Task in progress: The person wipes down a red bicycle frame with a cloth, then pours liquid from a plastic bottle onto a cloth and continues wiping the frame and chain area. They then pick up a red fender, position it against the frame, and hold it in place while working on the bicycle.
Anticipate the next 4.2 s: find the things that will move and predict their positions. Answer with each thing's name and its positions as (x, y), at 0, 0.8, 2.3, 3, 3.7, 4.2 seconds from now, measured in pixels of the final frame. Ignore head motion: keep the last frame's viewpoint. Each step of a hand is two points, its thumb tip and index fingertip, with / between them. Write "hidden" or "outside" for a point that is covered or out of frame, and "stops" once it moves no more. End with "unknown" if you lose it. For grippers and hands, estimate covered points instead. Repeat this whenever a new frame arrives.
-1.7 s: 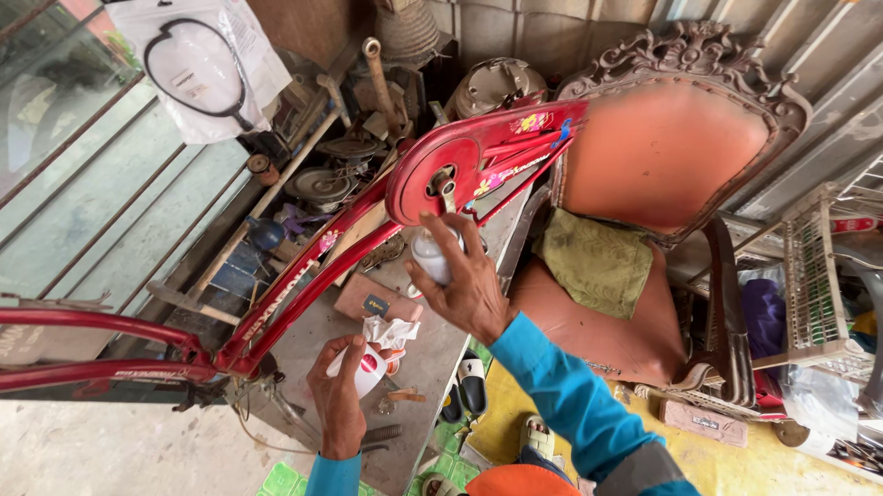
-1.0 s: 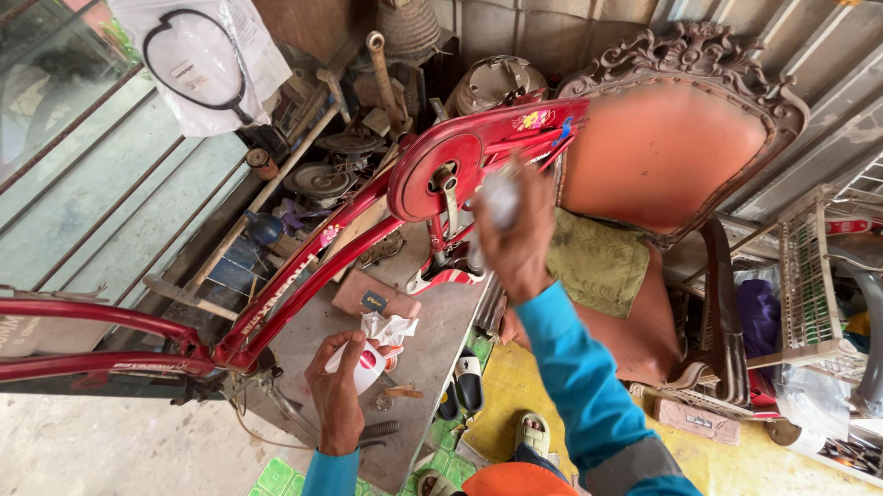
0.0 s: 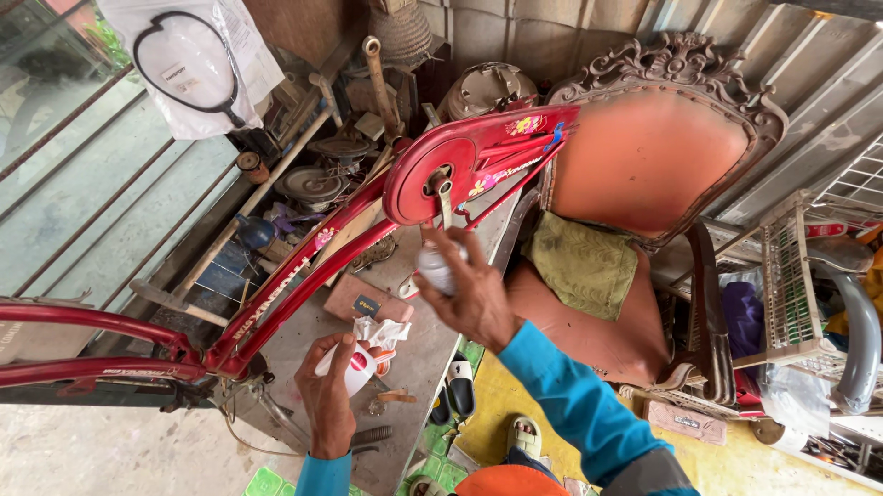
white spray can: (440, 266) (474, 240) (542, 197) (524, 213) (532, 216) (473, 270)
white spray can cap with red dot: (352, 368) (355, 369) (396, 358) (391, 359) (391, 362) (372, 370)
left hand: (348, 340)/(350, 340) (350, 341)/(354, 342) (393, 327)/(393, 330) (390, 331)/(388, 331) (392, 335)/(388, 334) (369, 342)/(369, 344)
right hand: (417, 273)/(432, 221) (451, 247)/(474, 196) (516, 195)/(555, 149) (508, 200)/(542, 165) (510, 206)/(550, 166) (452, 278)/(472, 229)

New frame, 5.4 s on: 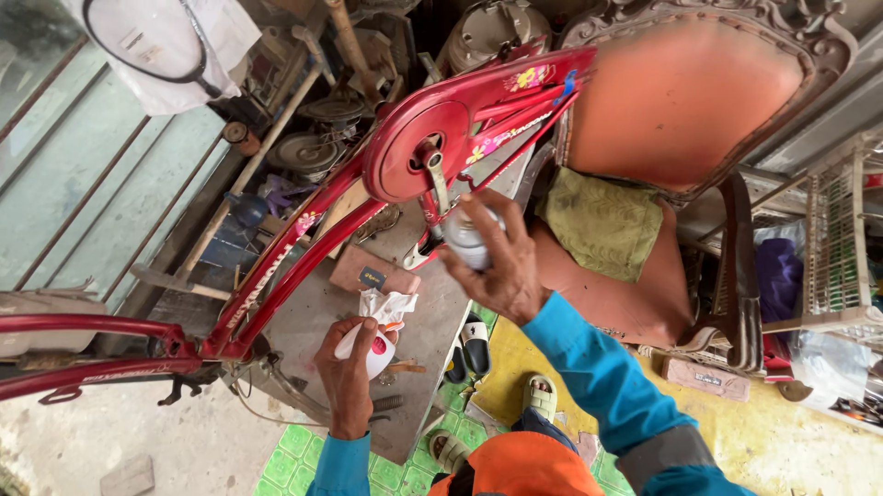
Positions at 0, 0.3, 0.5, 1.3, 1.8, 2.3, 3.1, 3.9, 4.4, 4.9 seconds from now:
white spray can: (469, 240) (449, 253) (484, 288) (444, 369) (428, 379) (416, 382) (467, 196) (463, 187) (421, 271) (424, 203)
white spray can cap with red dot: (373, 351) (371, 353) (365, 358) (414, 346) (406, 351) (399, 349) (361, 353) (355, 364) stops
left hand: (368, 324)/(369, 322) (368, 327)/(367, 323) (361, 330)/(363, 327) (439, 341)/(423, 322) (423, 341)/(412, 331) (414, 337)/(408, 330) (345, 332)/(356, 324) (336, 349)/(348, 340) (341, 345)/(349, 334) (343, 345)/(352, 335)
right hand: (445, 253)/(465, 200) (426, 270)/(431, 218) (462, 304)/(473, 257) (432, 395)/(444, 310) (415, 406)/(418, 322) (398, 407)/(403, 324) (437, 173)/(461, 98) (437, 182)/(445, 112) (413, 290)/(394, 239) (398, 196)/(409, 125)

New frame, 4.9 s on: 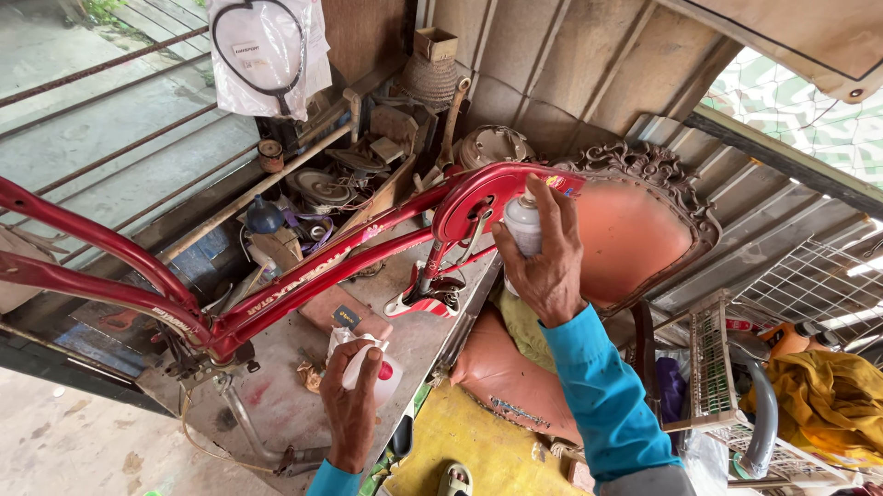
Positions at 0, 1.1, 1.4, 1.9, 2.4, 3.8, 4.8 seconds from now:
white spray can: (521, 234) (470, 333) (468, 368) (468, 384) (475, 299) (491, 386) (545, 382)
white spray can cap with red dot: (378, 375) (378, 376) (402, 364) (410, 376) (400, 384) (462, 360) (513, 363)
left hand: (372, 352)/(373, 349) (369, 352)/(371, 349) (399, 344)/(397, 338) (408, 354)/(406, 353) (398, 359)/(397, 359) (484, 355)/(469, 347) (533, 357)/(515, 356)
right hand: (497, 226)/(535, 179) (452, 346)/(452, 303) (451, 384)/(454, 338) (449, 403)/(458, 351) (456, 311)/(479, 265) (475, 411)/(491, 334) (530, 397)/(538, 338)

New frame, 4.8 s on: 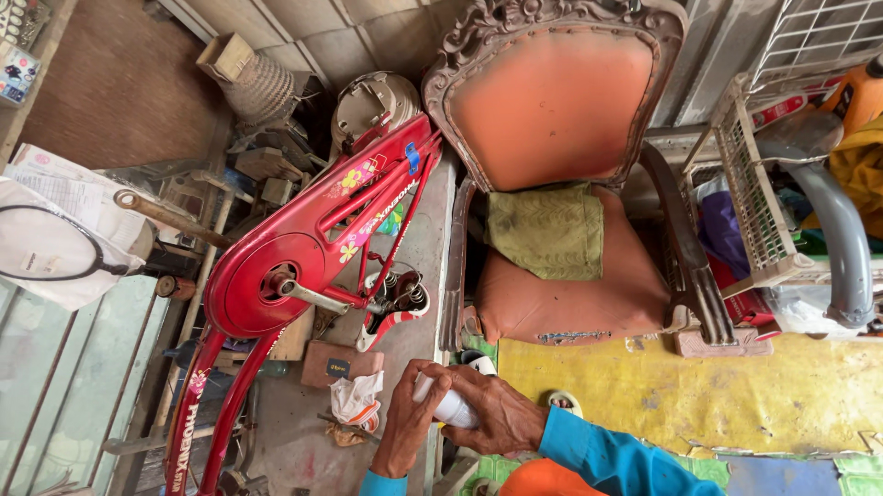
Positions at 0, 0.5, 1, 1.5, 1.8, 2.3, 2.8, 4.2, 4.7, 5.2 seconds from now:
white spray can: (458, 411) (461, 420) (453, 414) (444, 434) (432, 450) outside outside outside outside outside
white spray can cap with red dot: (432, 393) (434, 404) (425, 391) (415, 416) (401, 433) (357, 473) (334, 482) (316, 490) outside outside
left hand: (444, 379)/(441, 373) (464, 405)/(446, 385) (389, 378)/(457, 371) (394, 395)/(433, 387) (379, 408)/(417, 401) (347, 465)/(364, 444) (343, 471)/(343, 471) (324, 479)/(321, 473) outside/(323, 494) outside
right hand: (449, 434)/(427, 367) (453, 442)/(431, 375) (448, 437)/(429, 373) (446, 456)/(413, 395) (431, 474)/(396, 410) outside/(340, 444) outside/(316, 456) outside/(288, 453) outside/(296, 462) outside

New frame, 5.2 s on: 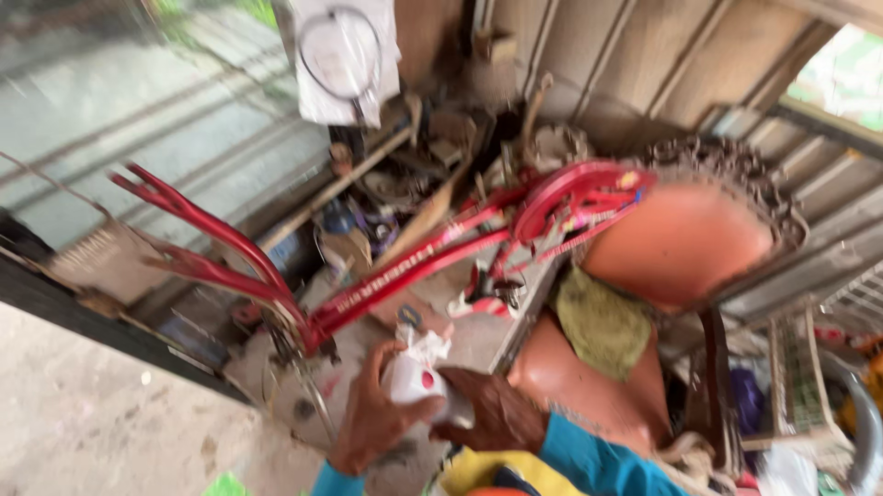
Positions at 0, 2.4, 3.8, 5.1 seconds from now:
white spray can: (450, 404) outside hidden hidden
white spray can cap with red dot: (415, 384) outside hidden hidden
white cloth with orange stripe: (425, 343) (425, 343) (425, 343) (427, 362)
left hand: (434, 403)/(406, 352) (397, 299)/(384, 280) (419, 322)/(405, 307) (394, 399)/(394, 391)
right hand: (436, 442)/(435, 371) outside (508, 162)/(512, 151) (438, 355)/(437, 342)

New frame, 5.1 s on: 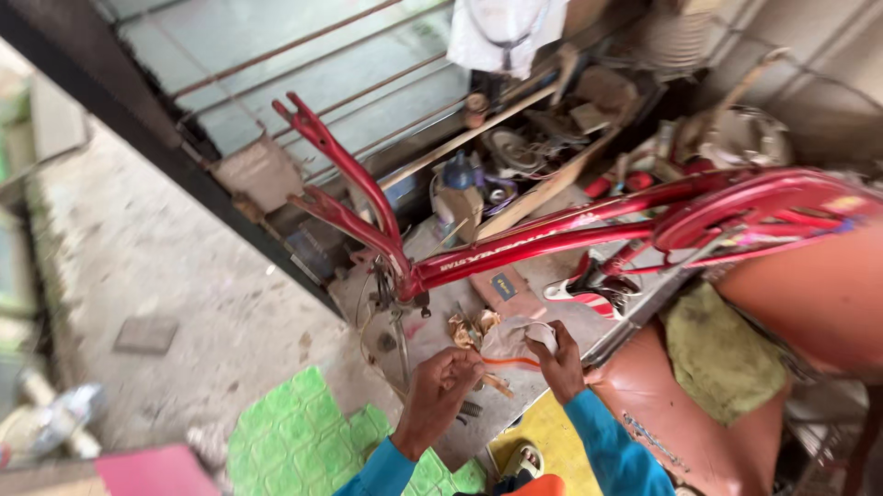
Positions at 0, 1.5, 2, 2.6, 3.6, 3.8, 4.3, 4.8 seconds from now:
white cloth with orange stripe: (515, 342) (388, 261) (418, 262) (424, 306) (438, 298) (424, 282) (468, 267) (447, 306)
left hand: (475, 371)/(476, 363) (344, 211)/(345, 204) (348, 232)/(351, 219) (356, 257)/(359, 245) (361, 260)/(362, 256) stops
right hand: (528, 338)/(530, 324) (376, 260)/(396, 226) (430, 259)/(430, 229) (425, 301)/(433, 280) (442, 304)/(444, 277) (433, 294)/(426, 261) (476, 281)/(481, 245) (467, 314)/(458, 283)

